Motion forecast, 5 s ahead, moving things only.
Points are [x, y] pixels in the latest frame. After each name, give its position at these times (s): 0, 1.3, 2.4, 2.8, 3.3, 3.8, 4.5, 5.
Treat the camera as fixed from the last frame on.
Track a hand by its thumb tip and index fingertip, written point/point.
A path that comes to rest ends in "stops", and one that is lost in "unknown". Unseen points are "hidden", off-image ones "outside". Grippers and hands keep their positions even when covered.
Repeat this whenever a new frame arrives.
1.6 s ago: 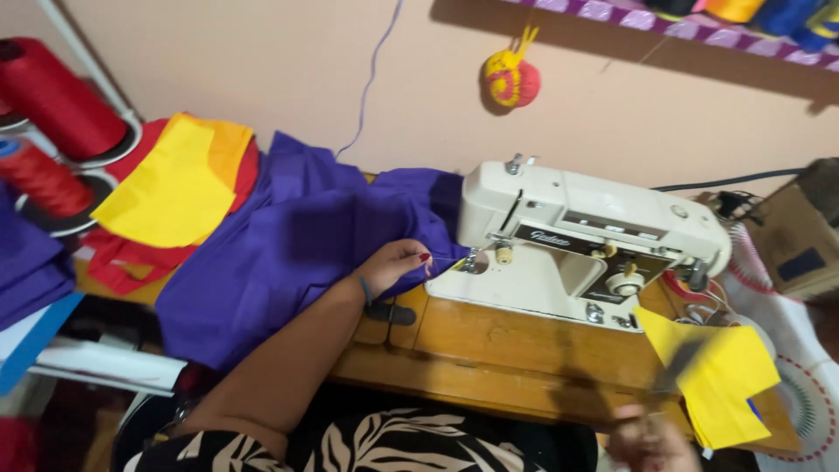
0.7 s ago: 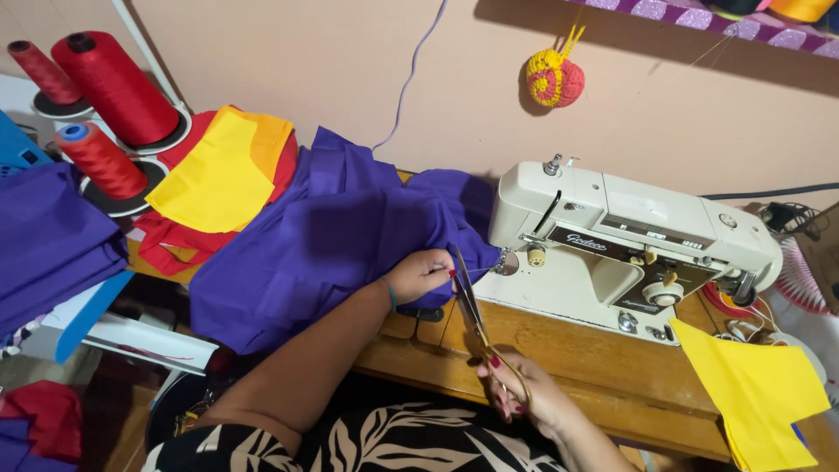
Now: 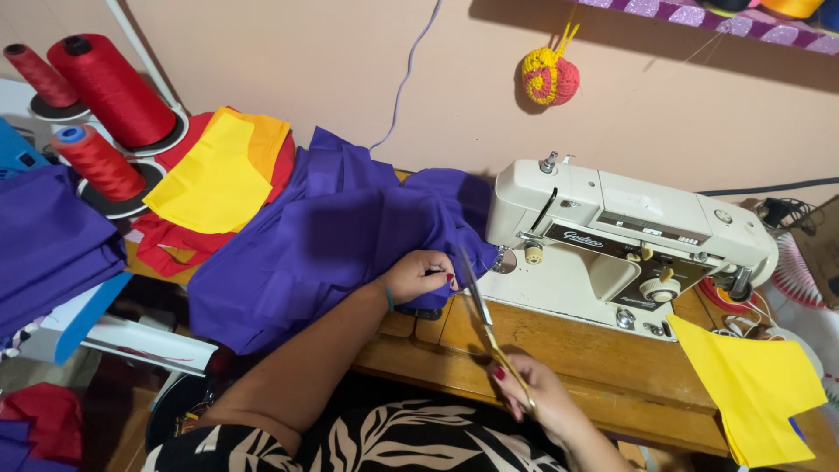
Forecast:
gold-handled scissors: [489, 330] [503, 388] [498, 393] [474, 392] [478, 413] [456, 389] [498, 404] [580, 364]
purple garment with yellow panel: [338, 243] [345, 253] [341, 249] [338, 251] [336, 256] stops
left hand: [450, 276]/[454, 286] [397, 322]/[404, 318] [433, 286]/[417, 301] [416, 295]/[411, 304] [409, 313]/[406, 323] [408, 338]/[407, 346] [299, 407]/[290, 411] [184, 404]/[191, 378]
right hand: [497, 374]/[506, 395] [528, 428]/[515, 431] [533, 428]/[506, 433] [507, 421]/[486, 427] [521, 448]/[493, 447] [490, 418]/[472, 421] [534, 457]/[506, 440] [587, 409]/[570, 398]

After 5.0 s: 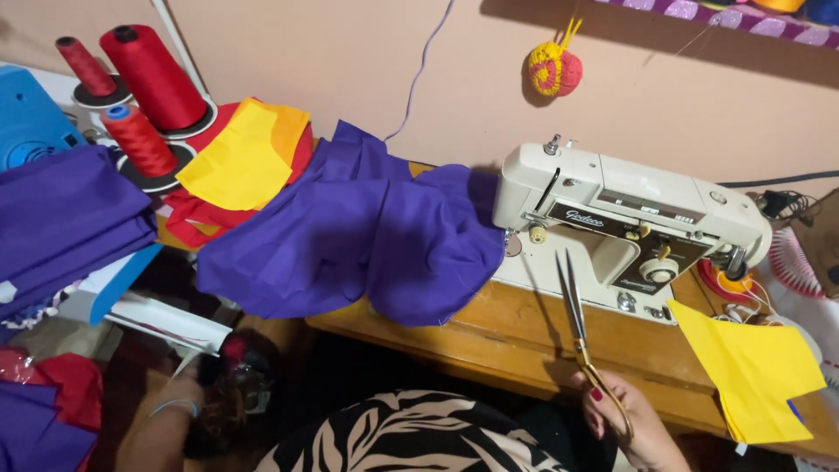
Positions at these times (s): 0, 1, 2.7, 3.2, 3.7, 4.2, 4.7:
gold-handled scissors: [581, 345] [610, 377] [688, 328] stops
left hand: [198, 385]/[205, 362] [466, 314]/[459, 321] unknown
right hand: [588, 392]/[572, 384] [612, 426]/[594, 415] [606, 286]/[632, 245] [557, 314]/[556, 301] [490, 362]/[507, 373] [446, 358]/[444, 336] [442, 340]/[435, 318]

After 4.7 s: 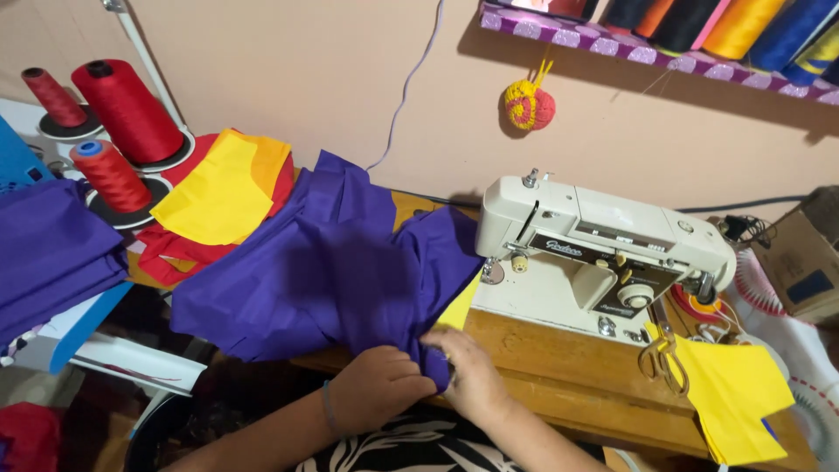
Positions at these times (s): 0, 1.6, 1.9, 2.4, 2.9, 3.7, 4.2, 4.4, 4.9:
purple garment with yellow panel: [334, 273] [490, 219] [390, 346] [354, 328] [346, 316] [349, 302] [346, 301] [348, 301] [342, 292]
left hand: [423, 389]/[430, 389] [319, 108]/[302, 55] [367, 209]/[353, 193] [468, 315]/[470, 295] [470, 278]/[474, 273] [473, 280]/[486, 269] [470, 283]/[485, 272] [469, 334]/[471, 291] [443, 324]/[446, 283]

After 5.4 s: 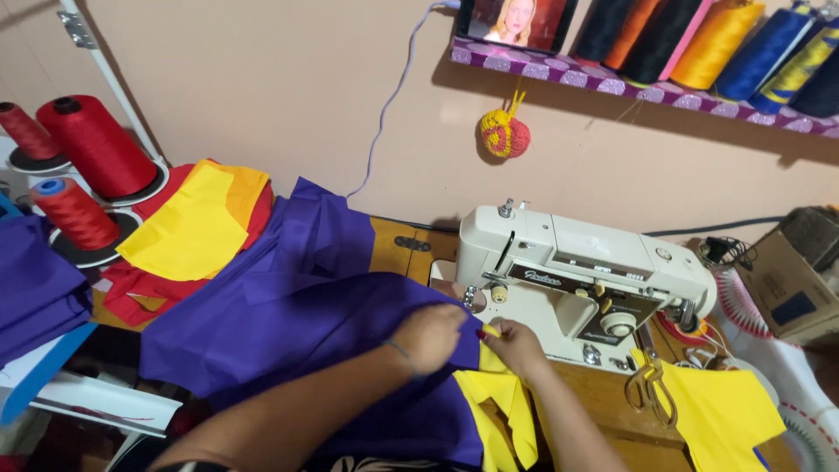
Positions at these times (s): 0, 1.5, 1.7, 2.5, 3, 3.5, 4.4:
left hand: [459, 332]/[465, 314] [483, 368]/[482, 330] [473, 365]/[475, 330] [451, 338]/[472, 324] [451, 341]/[471, 325] [450, 341]/[472, 326] [469, 357]/[471, 319]
right hand: [480, 338]/[487, 342] [537, 369]/[535, 364] [569, 362]/[567, 352] unknown

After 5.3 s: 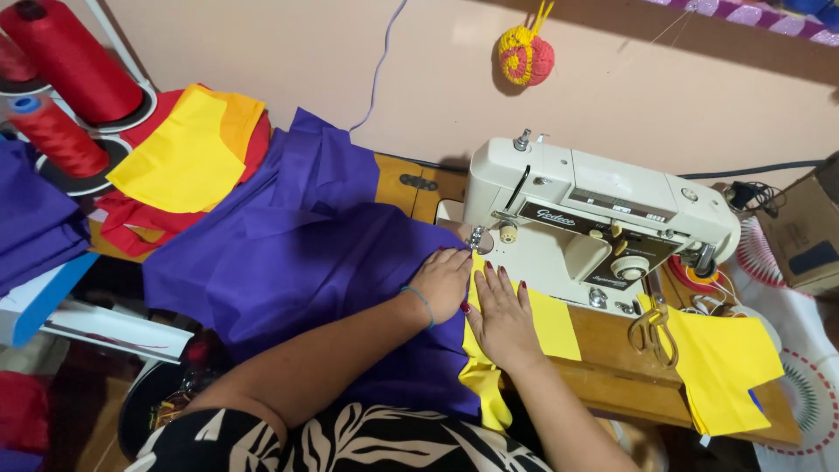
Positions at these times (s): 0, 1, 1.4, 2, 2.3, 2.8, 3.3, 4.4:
purple garment with yellow panel: [321, 273] [319, 263] [316, 262] [315, 260] [317, 263] [322, 258] stops
left hand: [469, 286]/[473, 260] [480, 280]/[485, 249] [478, 283]/[484, 250] [478, 283]/[484, 250] [473, 271]/[482, 245] [471, 284]/[477, 251] [473, 284]/[475, 253] [473, 279]/[469, 244]
right hand: [465, 303]/[478, 276] [496, 268]/[495, 251] [512, 238]/[510, 242] [499, 256]/[494, 257] [477, 294]/[483, 263] [474, 295]/[479, 264] [472, 293]/[483, 263] [471, 287]/[483, 258]

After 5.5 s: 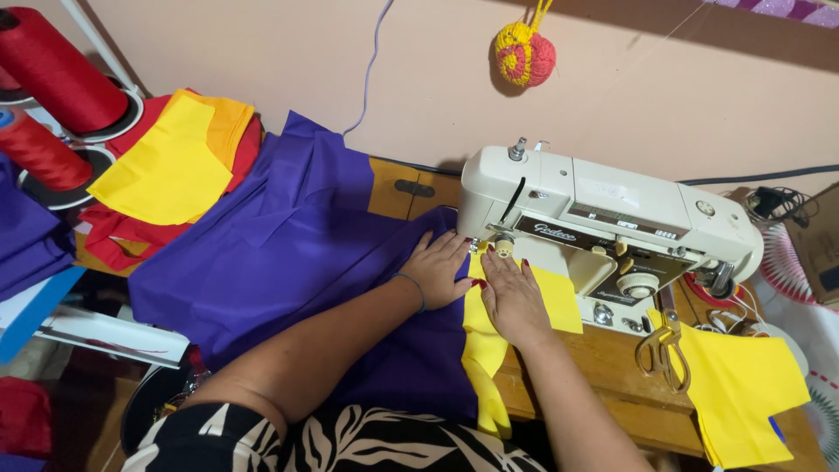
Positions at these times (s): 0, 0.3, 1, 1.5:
left hand: [473, 282]/[467, 244] [471, 295]/[470, 259] [463, 307]/[470, 269] [462, 308]/[474, 271]
right hand: [483, 285]/[484, 258] [479, 304]/[478, 274] [470, 314]/[471, 283] [471, 315]/[472, 284]

